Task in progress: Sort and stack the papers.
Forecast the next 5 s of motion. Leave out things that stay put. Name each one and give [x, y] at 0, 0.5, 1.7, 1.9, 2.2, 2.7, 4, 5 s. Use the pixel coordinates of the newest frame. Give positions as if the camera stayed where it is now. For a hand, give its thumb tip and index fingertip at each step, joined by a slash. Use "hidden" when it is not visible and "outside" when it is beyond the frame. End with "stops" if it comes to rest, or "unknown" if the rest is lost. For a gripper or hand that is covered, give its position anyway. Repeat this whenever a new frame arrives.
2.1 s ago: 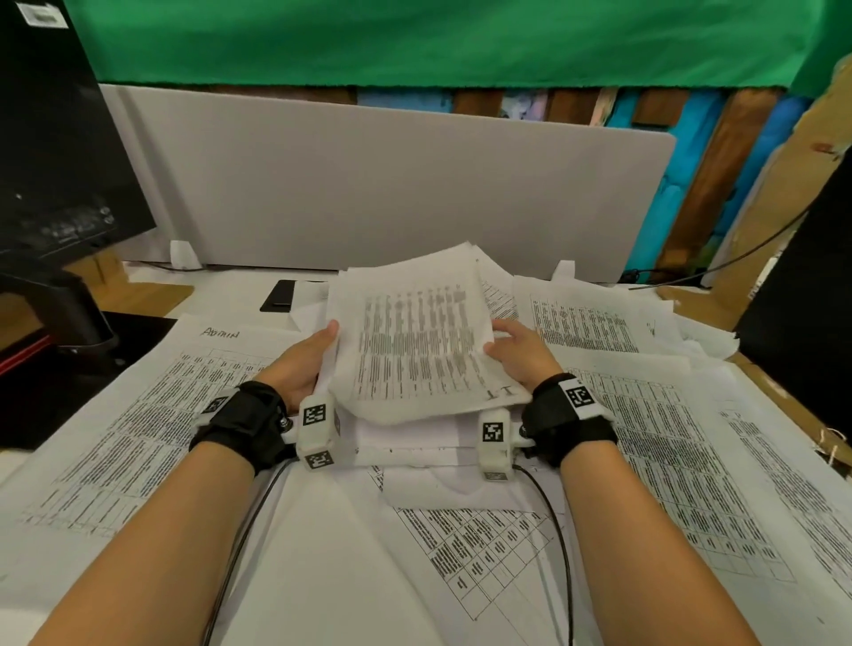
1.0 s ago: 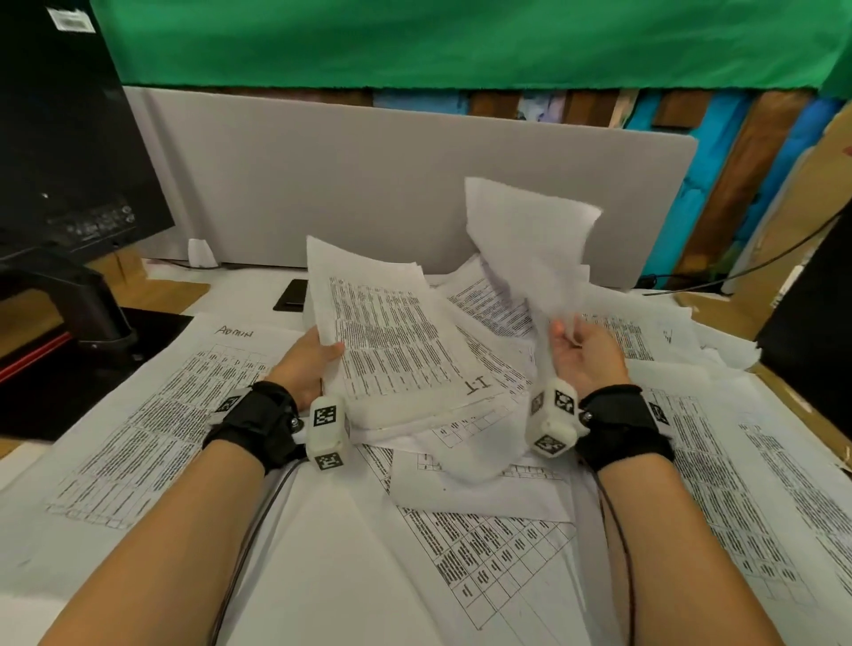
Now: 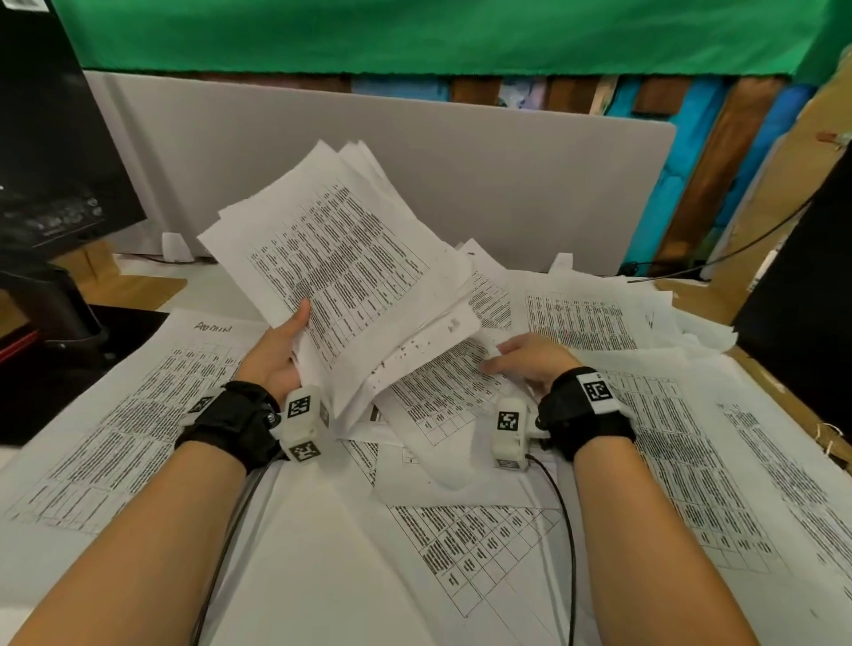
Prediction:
stack of printed papers: [339, 273] [392, 311] [394, 341] [388, 351] [383, 380] [328, 275] [310, 255] [407, 325]
printed sheet: [579, 320] [579, 320] [570, 315] [465, 275] [383, 341] [304, 263] [264, 229] hidden
left hand: [308, 302]/[334, 304] [337, 318]/[355, 314] [343, 351]/[323, 291] [347, 351]/[358, 298] [363, 349]/[361, 326] [311, 325]/[323, 320] [312, 307]/[318, 304] [352, 335]/[345, 311]
right hand: [475, 370]/[494, 360] [467, 329]/[456, 311] [523, 352]/[509, 330] [438, 331]/[434, 299] [372, 350]/[365, 336] [487, 359]/[491, 322] [461, 359]/[475, 336] [477, 325]/[459, 323]

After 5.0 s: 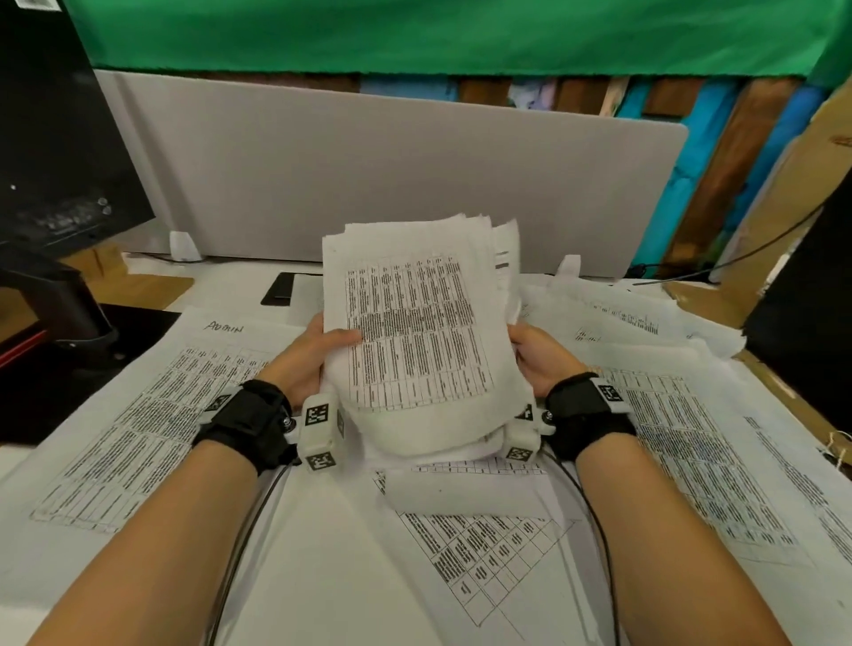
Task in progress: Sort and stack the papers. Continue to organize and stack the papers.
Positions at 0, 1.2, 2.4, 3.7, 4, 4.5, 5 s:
stack of printed papers: [415, 326] [481, 237] [463, 270] [430, 243] [289, 294] [180, 430] [173, 434]
printed sheet: [692, 453] hidden hidden hidden hidden hidden [446, 388]
left hand: [361, 337]/[353, 312] [439, 102]/[399, 58] [409, 250]/[401, 237] [324, 260]/[340, 264] [181, 275]/[191, 279] [92, 395]/[84, 402] [460, 398]/[462, 369]
right hand: [486, 327]/[467, 325] [529, 122]/[526, 113] [587, 144]/outside [496, 267]/[495, 256] [527, 385]/[566, 352] [598, 431]/[605, 426] [423, 318]/[424, 326]

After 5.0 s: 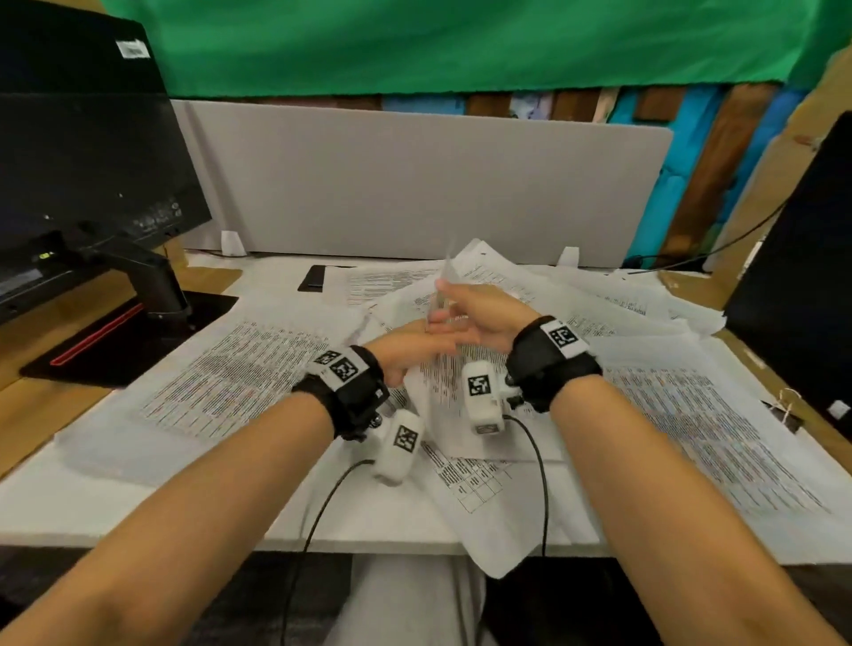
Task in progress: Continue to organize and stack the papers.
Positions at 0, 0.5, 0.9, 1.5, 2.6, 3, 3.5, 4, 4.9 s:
bundle of printed papers: hidden [475, 316] [478, 331] [470, 331] [475, 334] [481, 348] [486, 342] [494, 334] [483, 335]
printed sheet: [450, 346] [475, 316] [478, 331] hidden hidden hidden hidden hidden hidden
few printed sheets: hidden hidden hidden [632, 359] [576, 261] [499, 353] [521, 339] [529, 318] [491, 327]
left hand: [461, 355]/[465, 336] [439, 350]/[444, 330] [426, 355]/[442, 332] [454, 341]/[445, 319] [415, 332]/[427, 325] [418, 321]/[427, 324] [420, 340]/[433, 331] [421, 345]/[441, 333] [421, 317]/[423, 323]
right hand: [432, 291]/[433, 299] [567, 378]/[602, 371] [589, 330]/[594, 330] [485, 295]/[490, 297] [631, 303]/[627, 299] [553, 363]/[548, 362] [591, 333]/[589, 330] [592, 298]/[587, 305] [555, 336]/[548, 342]

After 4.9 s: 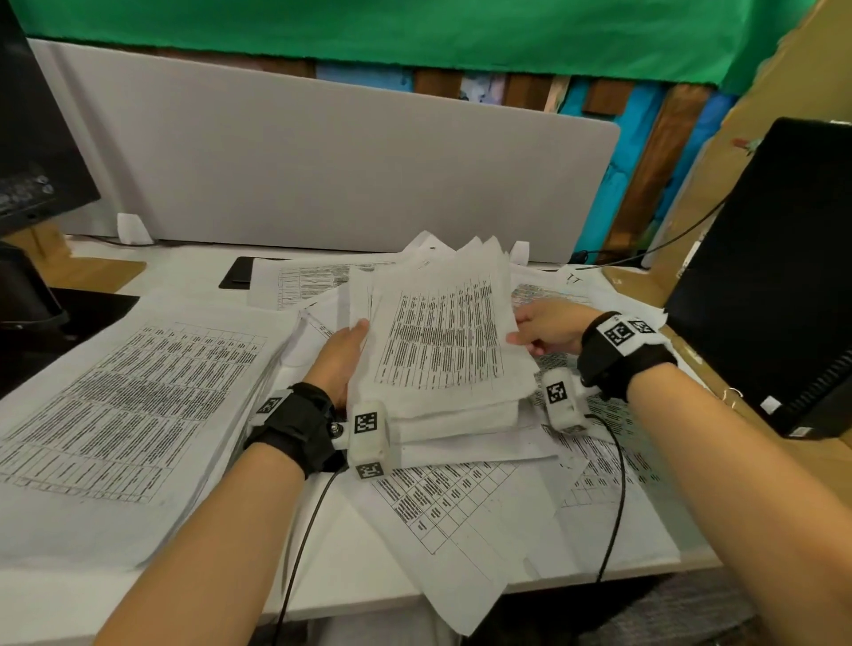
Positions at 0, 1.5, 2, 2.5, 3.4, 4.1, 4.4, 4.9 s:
bundle of printed papers: [437, 340] [441, 359] [378, 275] [377, 281] [373, 285] [378, 303] [384, 298] [424, 340]
small bunch of printed sheets: hidden hidden [446, 391] [541, 324] [546, 327] [544, 342] [568, 308] [466, 303]
left hand: [367, 321]/[369, 326] [370, 340]/[379, 347] [358, 328]/[364, 318] [355, 331]/[356, 323] [351, 329]/[354, 317] [348, 332]/[346, 312] [346, 324]/[344, 310] [366, 318]/[370, 322]
right hand: [511, 339]/[505, 345] [536, 318]/[527, 319] [487, 321]/[510, 346] [584, 285]/[583, 290] [589, 323]/[608, 301] [588, 376]/[619, 365] [617, 315]/[625, 309] [519, 319]/[519, 312]

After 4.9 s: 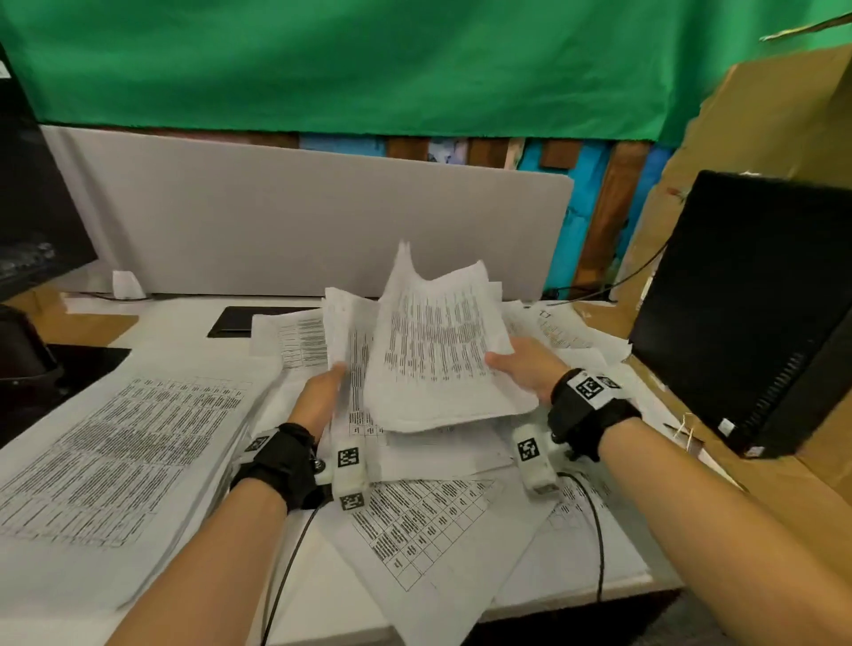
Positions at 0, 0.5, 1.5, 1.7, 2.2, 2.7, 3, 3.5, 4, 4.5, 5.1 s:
bundle of printed papers: [399, 380] [415, 299] [414, 213] [404, 296] [336, 332] [393, 360] [387, 386] [402, 383] [413, 357] [419, 373] [407, 381]
printed sheet with table grid: [415, 530] [415, 530] [415, 530] [415, 530] [416, 479] [571, 263] [470, 312] [405, 377] hidden hidden hidden
small bunch of printed sheets: [437, 344] [415, 299] hidden hidden hidden hidden hidden hidden hidden hidden hidden
left hand: [343, 361]/[348, 364] [355, 309]/[358, 292] [362, 187]/[356, 175] [349, 346]/[350, 333] [303, 363]/[281, 345] [337, 379]/[332, 392] [327, 387]/[335, 386] [336, 394]/[348, 398] [349, 321]/[353, 332] [243, 197]/[255, 201] [328, 365]/[335, 375]
right hand: [484, 356]/[487, 349] [468, 290]/[466, 293] [448, 215]/[462, 197] [430, 347]/[432, 343] [448, 402]/[462, 383] [630, 261]/[613, 268] [506, 337]/[503, 343] [466, 371]/[466, 374] [453, 377]/[454, 377] [458, 375]/[459, 369] [462, 368]/[462, 366]

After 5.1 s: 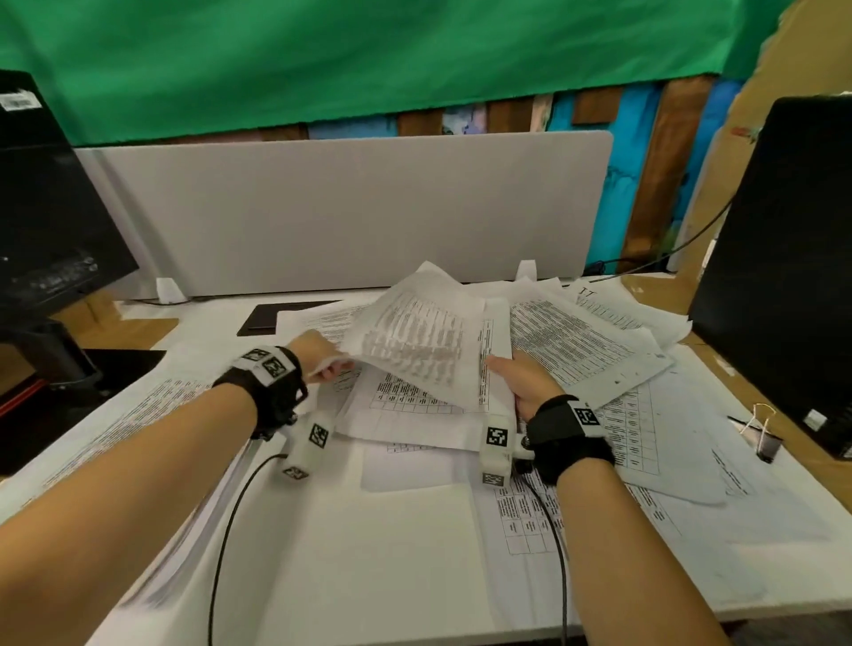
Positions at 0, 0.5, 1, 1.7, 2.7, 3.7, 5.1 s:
bundle of printed papers: [426, 373] [440, 360] [524, 339] [493, 340] [480, 351] [493, 349] [457, 240]
printed sheet marked Admin: [319, 324] [319, 324] hidden hidden [360, 346] [500, 297] [457, 240]
left hand: [342, 360]/[349, 369] [382, 373]/[380, 357] [363, 367]/[359, 351] [443, 299]/[455, 293] [353, 420]/[353, 379] [518, 297]/[485, 318] [404, 179]/[405, 159]
right hand: [484, 358]/[486, 354] [472, 371]/[471, 347] [545, 365]/[555, 352] [514, 368]/[513, 352] [513, 365]/[532, 360] [502, 340]/[490, 349] [477, 162]/[491, 141]

